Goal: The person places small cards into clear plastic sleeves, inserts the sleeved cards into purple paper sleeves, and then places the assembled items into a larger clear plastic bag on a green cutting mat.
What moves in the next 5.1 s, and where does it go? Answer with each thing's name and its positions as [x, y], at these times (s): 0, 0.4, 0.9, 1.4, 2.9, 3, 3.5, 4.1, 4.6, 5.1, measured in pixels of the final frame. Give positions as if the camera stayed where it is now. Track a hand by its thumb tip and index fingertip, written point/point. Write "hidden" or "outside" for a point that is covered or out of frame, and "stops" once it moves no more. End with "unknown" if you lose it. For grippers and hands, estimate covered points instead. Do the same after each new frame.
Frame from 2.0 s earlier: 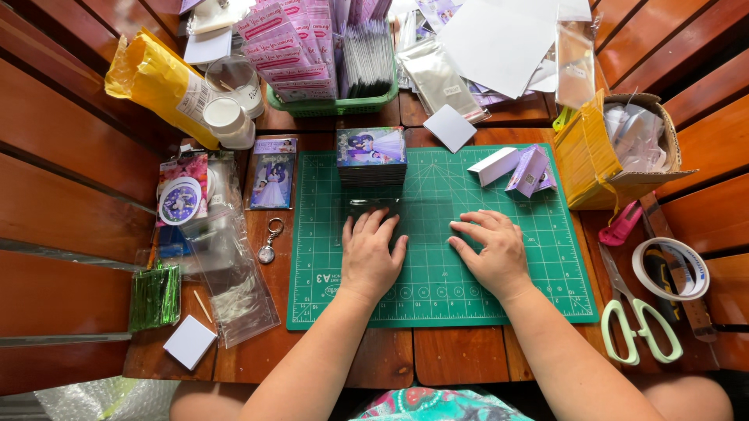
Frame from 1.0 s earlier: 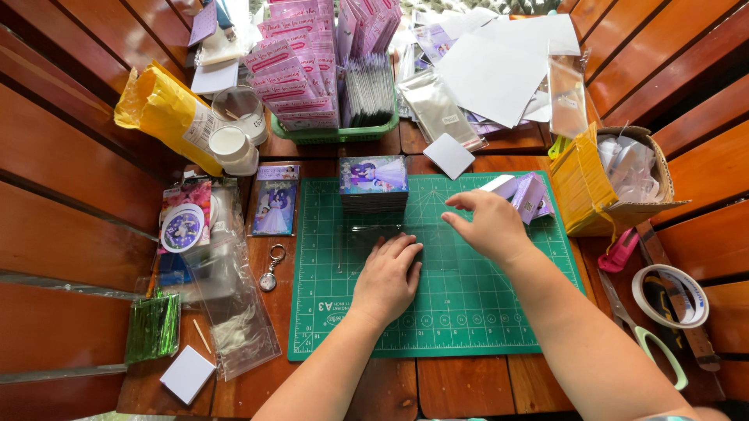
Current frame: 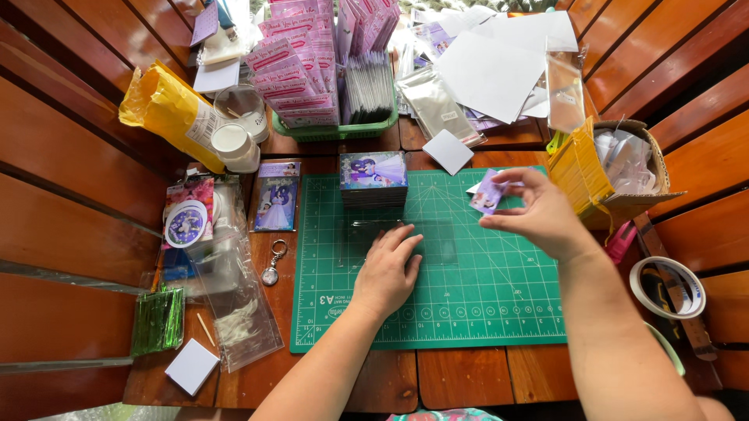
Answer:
clear plastic sleeve: [400, 243] [386, 235] stops
purple folded header card: [488, 193] [435, 256] [437, 259] [440, 267] [445, 272] [446, 271] [447, 271] [446, 272] [446, 266] [434, 254]
left hand: [417, 258]/[420, 237] [419, 249]/[416, 230] [432, 245]/[431, 236] [428, 245]/[430, 241] [432, 247]/[433, 245] [432, 247]/[433, 245] [431, 246]/[432, 243] [431, 248]/[431, 244] [428, 243]/[428, 240] [429, 233]/[429, 231]
right hand: [478, 229]/[493, 184] [417, 292]/[416, 244] [433, 233]/[435, 228] [426, 241]/[429, 237] [428, 247]/[430, 242] [428, 246]/[430, 242] [430, 245]/[432, 240] [429, 247]/[431, 241] [429, 241]/[434, 223] [435, 230]/[437, 229]

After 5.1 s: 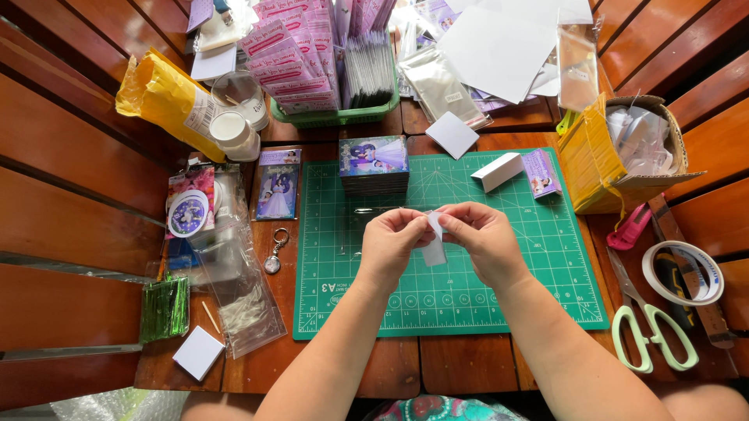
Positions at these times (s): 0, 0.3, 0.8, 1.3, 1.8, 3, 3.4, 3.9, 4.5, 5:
clear plastic sleeve: [363, 229] [363, 229] [363, 229] [363, 229] [390, 222] stops
purple folded header card: [434, 241] [434, 240] [434, 239] [469, 228] [532, 223] [520, 225] [461, 218] [451, 224] stops
left hand: [430, 220]/[430, 218] [445, 223]/[436, 218] [421, 218]/[424, 219] [437, 234]/[430, 225] [433, 243]/[436, 224] [433, 239]/[435, 218] [430, 239]/[432, 216] stops
right hand: [436, 216]/[438, 216] [440, 213]/[443, 217] [459, 220]/[456, 221] [485, 221]/[486, 213] [549, 204]/[551, 187] [526, 220]/[513, 211] [458, 217]/[456, 199] [451, 224]/[449, 205] stops

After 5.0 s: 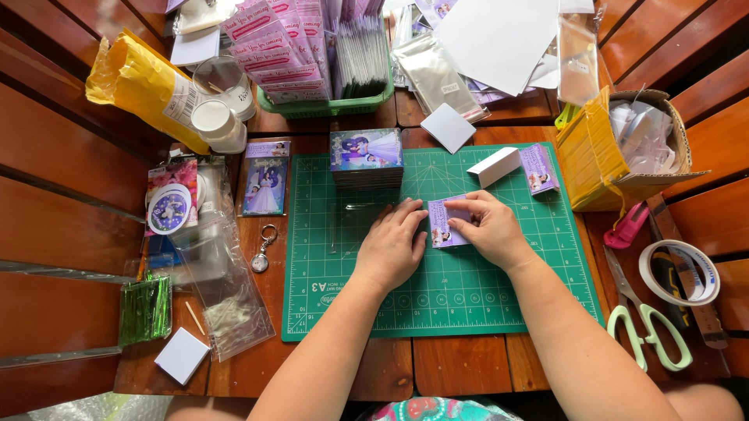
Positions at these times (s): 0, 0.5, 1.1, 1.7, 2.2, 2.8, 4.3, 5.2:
clear plastic sleeve: [390, 227] [391, 227] [390, 228] [408, 221] [372, 236] [373, 235] [372, 233] [368, 242]
purple folded header card: [448, 222] [447, 222] [452, 221] [455, 205] [438, 222] [442, 219] [441, 220] [429, 226]
left hand: [424, 234]/[427, 212] [430, 232]/[426, 213] [436, 243]/[430, 205] [382, 232]/[381, 227] [428, 231]/[425, 218] [436, 242]/[421, 222] [434, 251]/[437, 235] [418, 237]/[410, 229]
right hand: [449, 222]/[445, 203] [450, 222]/[444, 202] [458, 217]/[455, 208] [464, 207]/[466, 195] [449, 219]/[449, 203] [483, 192]/[466, 183] [458, 211]/[451, 195] [432, 227]/[427, 219]

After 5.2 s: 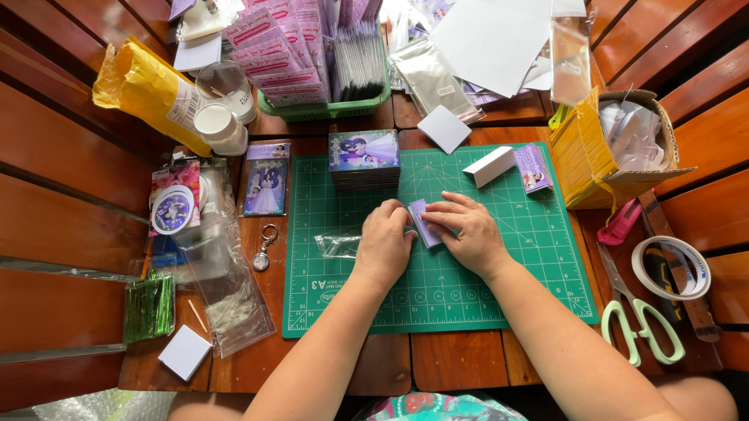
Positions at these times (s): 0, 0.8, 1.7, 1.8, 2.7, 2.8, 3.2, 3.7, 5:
clear plastic sleeve: [365, 240] [362, 241] [364, 237] [364, 237] [364, 238] [363, 240] [365, 236] [366, 236] [413, 253]
purple folded header card: [425, 223] [424, 223] [426, 226] [426, 226] [425, 219] [427, 223] [428, 225] [428, 226] [420, 299]
left hand: [415, 235]/[406, 227] [413, 233]/[410, 222] [425, 243]/[414, 222] [427, 244]/[415, 221] [437, 228]/[410, 214] [433, 217]/[409, 211] [429, 199]/[408, 209] [427, 195]/[407, 206] [406, 207]/[407, 198]
right hand: [427, 225]/[422, 217] [426, 228]/[421, 221] [420, 200]/[441, 199] [419, 205]/[441, 202] [428, 244]/[453, 223] [426, 244]/[453, 224] [422, 242]/[455, 225] [425, 245]/[449, 222] [407, 307]/[427, 286]

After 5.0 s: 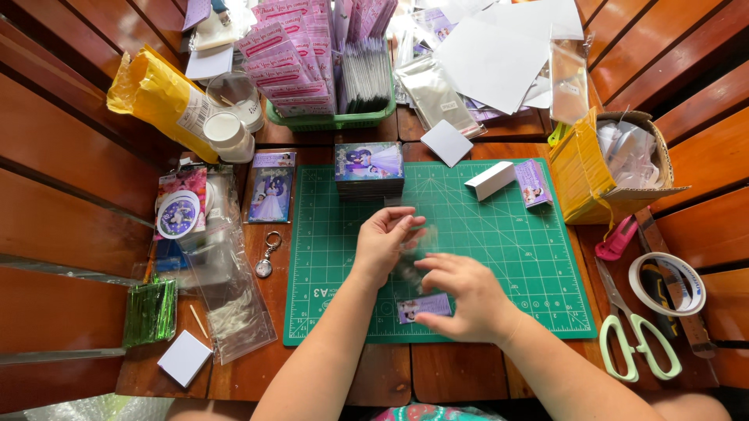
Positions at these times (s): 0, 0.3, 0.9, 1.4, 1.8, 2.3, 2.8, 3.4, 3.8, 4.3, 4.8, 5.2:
clear plastic sleeve: [417, 263] [419, 271] [417, 272] [420, 270] [422, 269] [421, 268] [419, 269] [417, 258] [421, 245] stops
purple folded header card: [424, 309] [421, 315] [419, 319] [421, 315] [423, 315] [422, 315] [417, 315] [407, 313] [407, 293] stops
purple wedding photo card: [369, 161] [369, 161] [365, 157] [444, 139] [444, 170] [438, 177] [441, 195] [421, 243] [424, 237] [422, 240] stops
left hand: [412, 218]/[412, 209] [425, 222]/[423, 217] [420, 221]/[421, 219] [419, 223]/[424, 215] [420, 224]/[426, 215] [420, 225]/[424, 219] [423, 224]/[425, 219] [424, 220]/[426, 218] [432, 243]/[428, 232] [432, 235]/[428, 230] stops
right hand: [412, 316]/[432, 296] [409, 191]/[412, 185] [375, 169]/[380, 169] [464, 130]/[458, 128] [462, 175]/[485, 142] [452, 186]/[467, 153] [461, 191]/[463, 160] [426, 223]/[428, 203] [440, 206]/[442, 193] [431, 205]/[434, 198] [427, 207]/[430, 198] [424, 210]/[426, 202]

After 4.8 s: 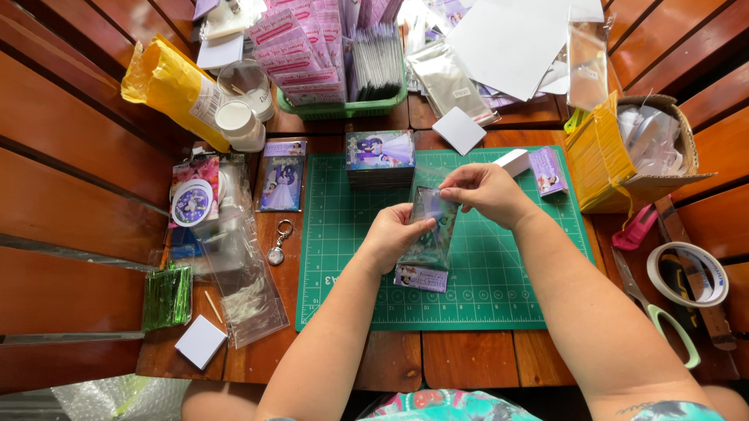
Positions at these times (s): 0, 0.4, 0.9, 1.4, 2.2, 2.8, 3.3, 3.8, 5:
clear plastic sleeve: [429, 233] [428, 234] [428, 234] [428, 235] [427, 234] [427, 234] [434, 223] [451, 219] [477, 255]
purple folded header card: [420, 278] [421, 278] [422, 277] [423, 277] [424, 275] [424, 273] [426, 265] [447, 260] [451, 205]
purple wedding photo card: [431, 228] [429, 230] [428, 230] [428, 230] [427, 231] [427, 231] [434, 219] [451, 212] [473, 250]
left hand: [443, 221]/[439, 217] [442, 220]/[438, 218] [441, 218]/[437, 216] [439, 218]/[435, 215] [439, 216]/[436, 212] [438, 216]/[436, 212] [430, 219]/[430, 208] [435, 259]/[433, 232] [433, 207]/[435, 215]
right hand: [438, 195]/[441, 187] [435, 199]/[437, 190] [436, 206]/[437, 194] [434, 207]/[437, 196] [434, 205]/[438, 194] [434, 202]/[437, 195] [446, 191]/[448, 182] [462, 180]/[464, 170] [495, 273]/[491, 267]

